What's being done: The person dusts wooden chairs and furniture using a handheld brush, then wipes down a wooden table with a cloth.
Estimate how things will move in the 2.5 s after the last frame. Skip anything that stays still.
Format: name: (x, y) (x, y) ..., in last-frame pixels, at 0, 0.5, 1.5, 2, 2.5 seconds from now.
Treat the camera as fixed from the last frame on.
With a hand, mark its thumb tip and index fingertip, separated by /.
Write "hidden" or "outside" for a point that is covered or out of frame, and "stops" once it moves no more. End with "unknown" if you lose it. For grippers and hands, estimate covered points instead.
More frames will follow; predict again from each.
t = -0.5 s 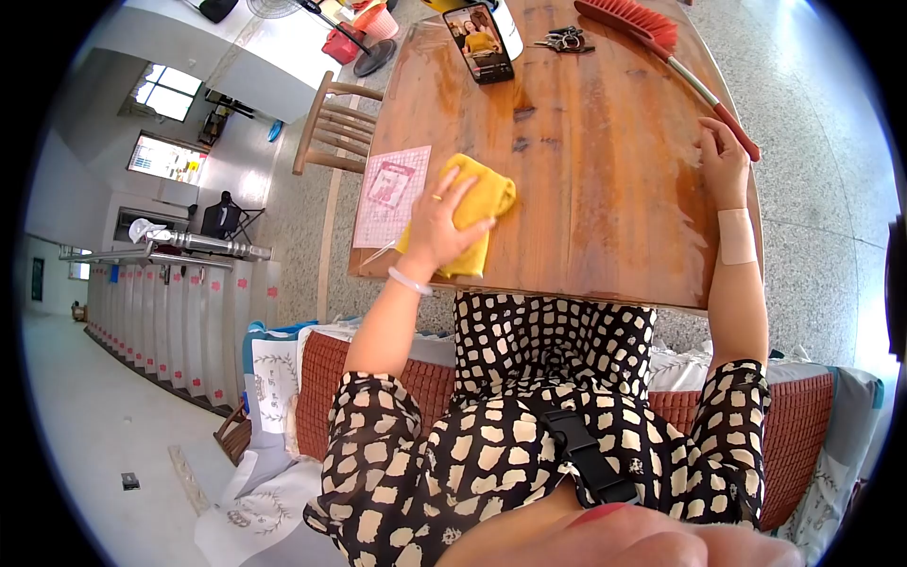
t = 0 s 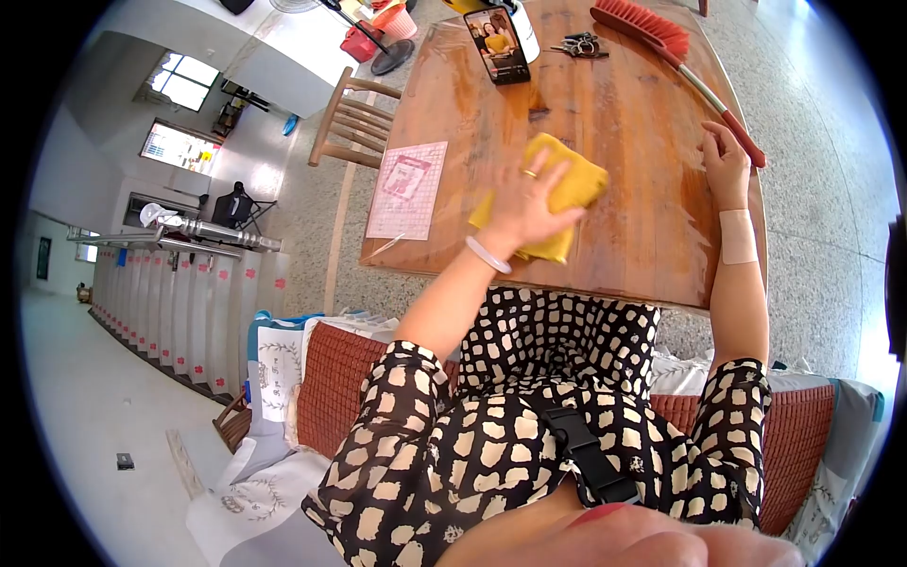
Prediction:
yellow cloth: (548, 196) (600, 208) (472, 218) (415, 155) (407, 149)
left hand: (575, 214)/(563, 164) (626, 234)/(632, 182) (494, 228)/(485, 188) (428, 146)/(403, 133) (418, 138)/(392, 128)

